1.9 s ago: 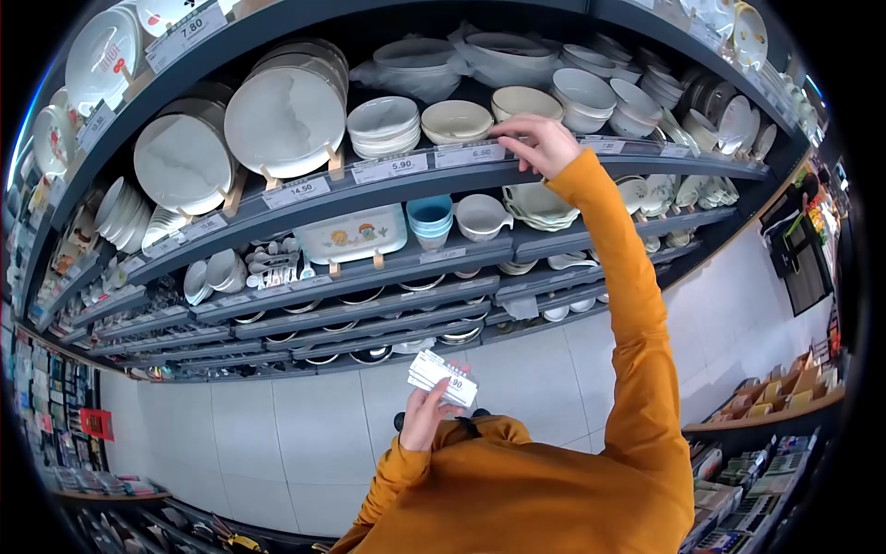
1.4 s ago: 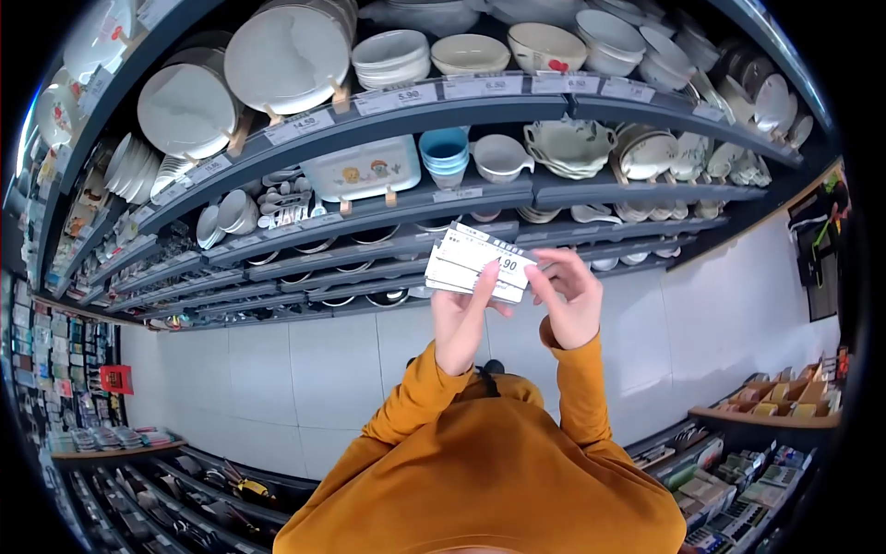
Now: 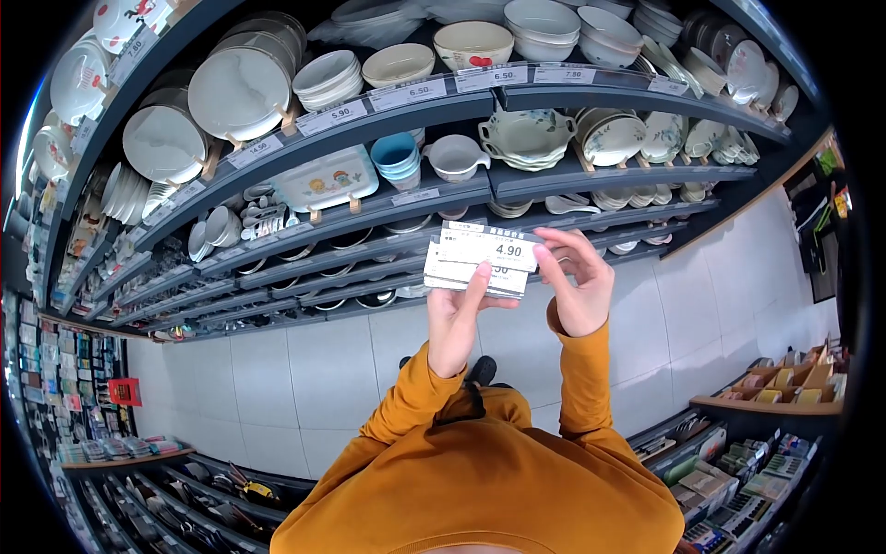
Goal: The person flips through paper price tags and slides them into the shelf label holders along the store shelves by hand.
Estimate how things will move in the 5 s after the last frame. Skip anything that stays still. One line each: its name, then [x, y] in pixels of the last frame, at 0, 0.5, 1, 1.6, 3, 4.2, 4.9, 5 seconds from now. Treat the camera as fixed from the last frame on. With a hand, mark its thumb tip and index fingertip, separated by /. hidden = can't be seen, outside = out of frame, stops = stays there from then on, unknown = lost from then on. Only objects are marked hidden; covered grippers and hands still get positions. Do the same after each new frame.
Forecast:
stack of paper price tags: [475, 269] [488, 268] [493, 276] [491, 279] [368, 355] [414, 379] [608, 425] [617, 422]
4.90 price tag: [489, 247] [503, 249] [508, 256] [506, 259] [433, 279] [520, 359] [701, 402] [703, 399]
left hand: [482, 268]/[492, 251] [495, 270]/[504, 254] [501, 276]/[512, 259] [498, 278]/[507, 264] [372, 355]/[386, 345] [419, 380]/[429, 380] [615, 426]/[622, 419] [623, 423]/[628, 415]
right hand: [539, 255]/[538, 234] [546, 258]/[555, 228] [545, 269]/[552, 239] [546, 272]/[550, 243] [460, 304]/[479, 282] [548, 386]/[563, 365] [716, 417]/[719, 405] [717, 414]/[720, 401]

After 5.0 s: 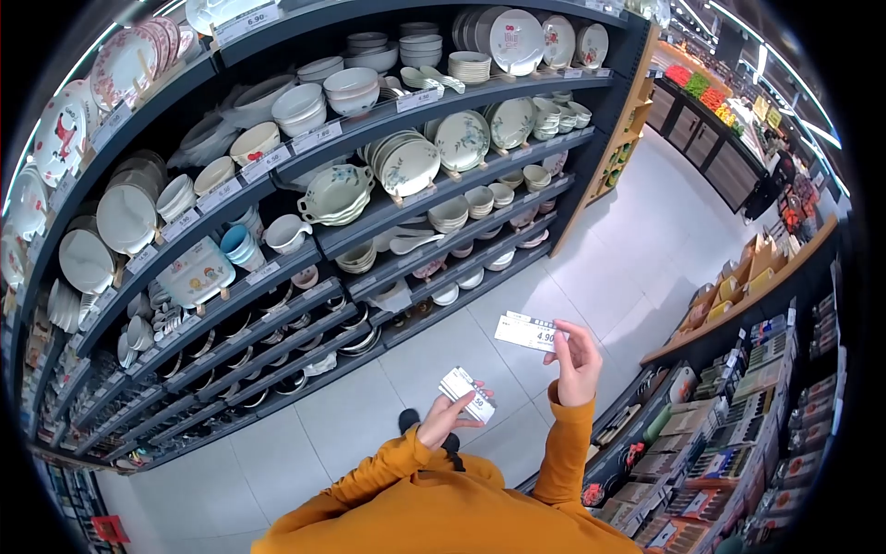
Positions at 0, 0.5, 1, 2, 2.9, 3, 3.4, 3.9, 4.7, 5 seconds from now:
stack of paper price tags: [468, 395] [511, 308] [512, 220] [554, 161] [567, 129] [569, 127] [576, 126] [587, 125] [588, 117] [575, 112]
4.90 price tag: [529, 331] [532, 254] [507, 95] [487, 77] stops
26.50 price tag: hidden hidden hidden [551, 163] [565, 127] [567, 125] [572, 126] [582, 125] [589, 113] [575, 109]
left hand: [471, 393]/[482, 386] [512, 304]/[524, 303] [510, 213]/[520, 220] [557, 159]/[552, 158] [573, 126]/[563, 122] [575, 125]/[565, 121] [580, 125]/[575, 122] [591, 124]/[586, 119] [592, 117]/[589, 114] [579, 112]/[576, 108]
right hand: [557, 337]/[554, 324] [552, 258]/[551, 242] [527, 91]/[522, 87] [504, 69]/[495, 67] [578, 115]/[569, 109] [580, 114]/[571, 108] [586, 104]/[576, 105] [599, 106]/[590, 102] [605, 99]/[595, 99] [593, 96]/[582, 95]

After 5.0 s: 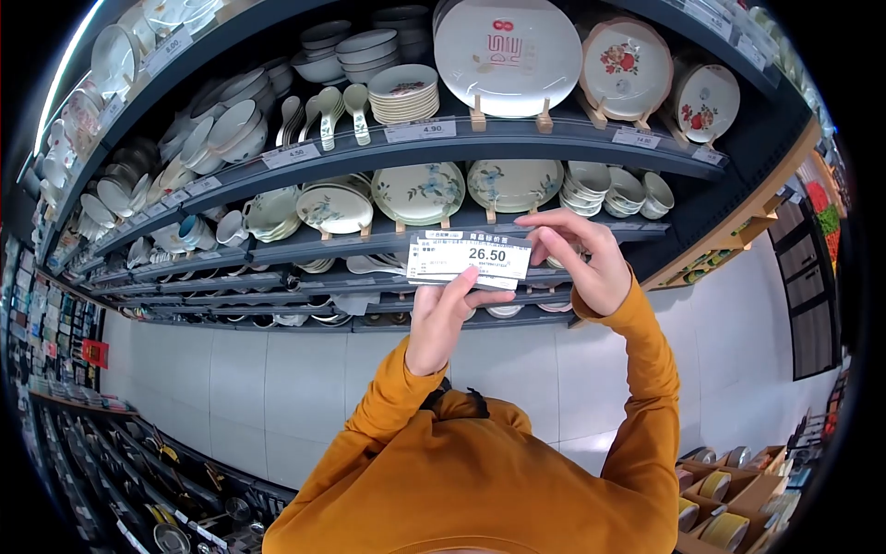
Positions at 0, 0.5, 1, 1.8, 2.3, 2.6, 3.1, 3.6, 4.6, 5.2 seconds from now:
stack of paper price tags: [464, 263] [443, 320] [400, 372] [347, 315] [329, 290] [330, 282] [339, 285] [361, 285] [494, 338] [313, 336]
26.50 price tag: [473, 255] [454, 311] [411, 299] [428, 224] [415, 235] stops
33.50 price tag: hidden hidden [402, 367] [351, 310] [337, 286] [340, 279] [356, 277] [378, 275] [508, 314] [319, 263]
13.80 price tag: hidden hidden hidden hidden hidden hidden hidden hidden [495, 338] [313, 337]
left hand: [468, 270]/[489, 251] [449, 323]/[459, 307] [398, 368]/[410, 352] [338, 309]/[368, 309] [327, 284]/[350, 292] [332, 278]/[347, 275] [343, 286]/[356, 281] [367, 282]/[382, 281] [498, 334]/[503, 328] [311, 334]/[321, 321]
right hand: [546, 237]/[524, 223] [480, 318]/[476, 299] [428, 304]/[430, 301] [436, 224]/[438, 220] [425, 228]/[422, 223] [379, 252]/[375, 245] [374, 269]/[372, 261] [416, 254]/[408, 253] [536, 312]/[527, 301] [329, 262]/[331, 258]

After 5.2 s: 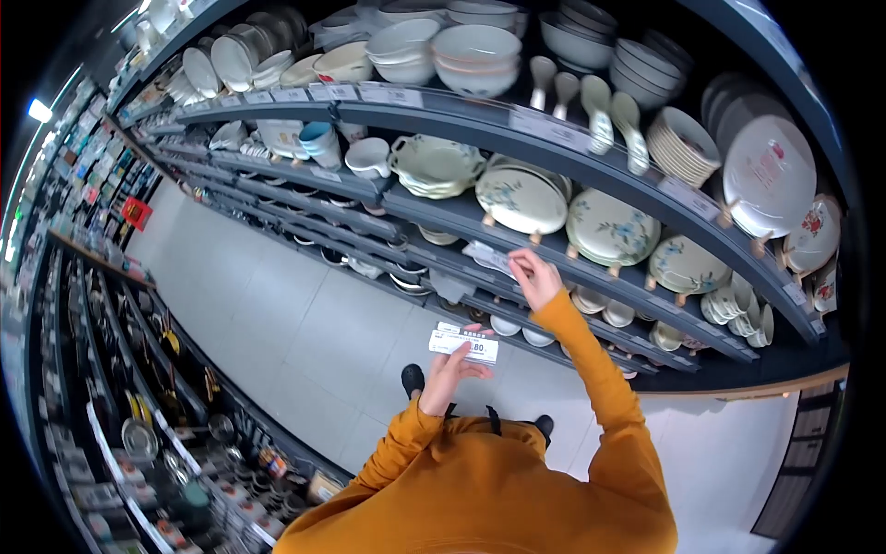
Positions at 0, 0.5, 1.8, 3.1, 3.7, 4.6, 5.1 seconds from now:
stack of paper price tags: [464, 343] [317, 280] [328, 291] [469, 496] [473, 491] [463, 477] [440, 466]
33.50 price tag: [491, 256] [419, 201] [423, 207] stops
13.80 price tag: [464, 345] [317, 281] [334, 291] [484, 491] [490, 485] [481, 470] [459, 461]
left hand: [466, 343]/[477, 329] [315, 277]/[331, 270] [328, 290]/[348, 276] [469, 504]/[496, 497] [476, 499]/[498, 492] [465, 483]/[489, 478] [443, 474]/[467, 467]
right hand: [513, 265]/[514, 260] [428, 205]/[431, 202] [355, 308]/[364, 279] [521, 508]/[537, 483] [527, 502]/[542, 478] [516, 488]/[531, 464] [495, 480]/[514, 453]

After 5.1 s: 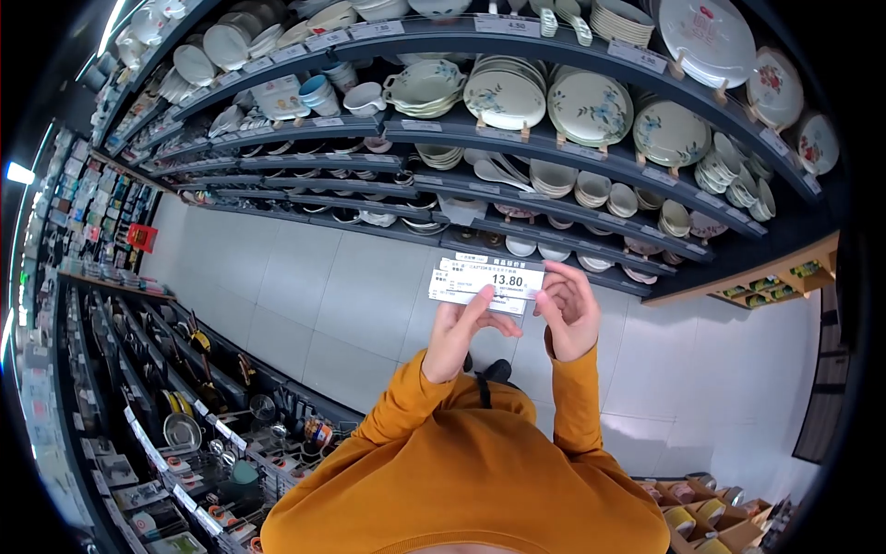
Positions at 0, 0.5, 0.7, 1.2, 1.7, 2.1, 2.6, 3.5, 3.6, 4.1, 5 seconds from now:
stack of paper price tags: [479, 285] [367, 262] [298, 246] [232, 218] [256, 167] [272, 170] [274, 167] [275, 173] [277, 173] [273, 180] [198, 235]
13.80 price tag: [496, 277] [396, 248] [324, 233] [251, 208] [277, 156] [359, 107] [356, 111] [360, 114] stops
16.50 price tag: hidden [382, 268] [319, 251] [251, 223] [271, 176] [283, 180] [287, 178] [288, 184] [289, 184] [286, 190] [218, 239]
left hand: [483, 288]/[505, 287] [369, 259]/[394, 259] [298, 243]/[320, 242] [230, 214]/[247, 213] [255, 164]/[270, 164] [269, 165]/[284, 162] [265, 162]/[288, 159] [266, 169]/[288, 165] [268, 169]/[290, 165] [265, 175]/[286, 172] [196, 232]/[207, 221]
right hand: [535, 295]/[545, 261] [419, 259]/[428, 226] [339, 243]/[347, 213] [252, 213]/[257, 190] [279, 154]/[284, 138] [364, 111]/[369, 105] [364, 108]/[368, 107] [367, 111]/[373, 109] [366, 111]/[371, 108] [354, 115]/[354, 109] [214, 229]/[217, 239]

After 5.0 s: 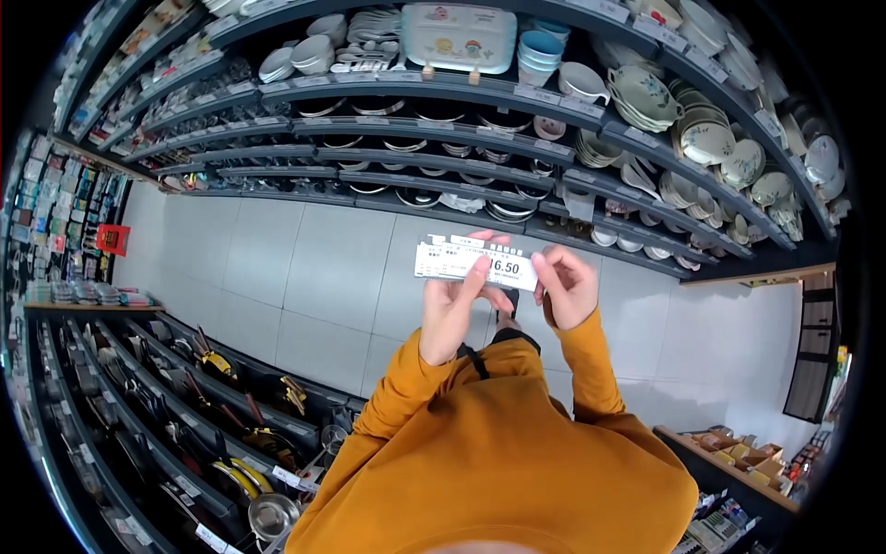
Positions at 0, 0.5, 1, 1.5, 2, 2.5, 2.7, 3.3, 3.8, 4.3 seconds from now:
stack of paper price tags: [471, 263] [425, 319] [460, 286] [471, 147] [474, 96] [483, 78] [487, 76] [524, 113] [581, 292] [641, 358]
16.50 price tag: [482, 265] [446, 309] [502, 270] [475, 64] [457, 78] stops
11.80 price tag: hidden hidden [463, 288] [472, 149] [474, 97] [487, 77] [492, 76] [536, 98] [600, 275] [663, 342]
left hand: [483, 258]/[485, 231] [430, 325]/[441, 291] [452, 278]/[475, 266] [475, 144]/[472, 132] [478, 90]/[471, 84] [491, 69]/[479, 67] [497, 69]/[488, 67] [526, 109]/[530, 114] [586, 287]/[587, 290] [647, 358]/[647, 353]
right hand: [536, 255]/[537, 274] [489, 311]/[488, 311] [533, 279]/[535, 257] [500, 61]/[495, 53] [476, 69]/[471, 65] [504, 54]/[491, 57] [528, 61]/[519, 64] [569, 106]/[564, 104] [619, 287]/[618, 275] [680, 354]/[680, 333]

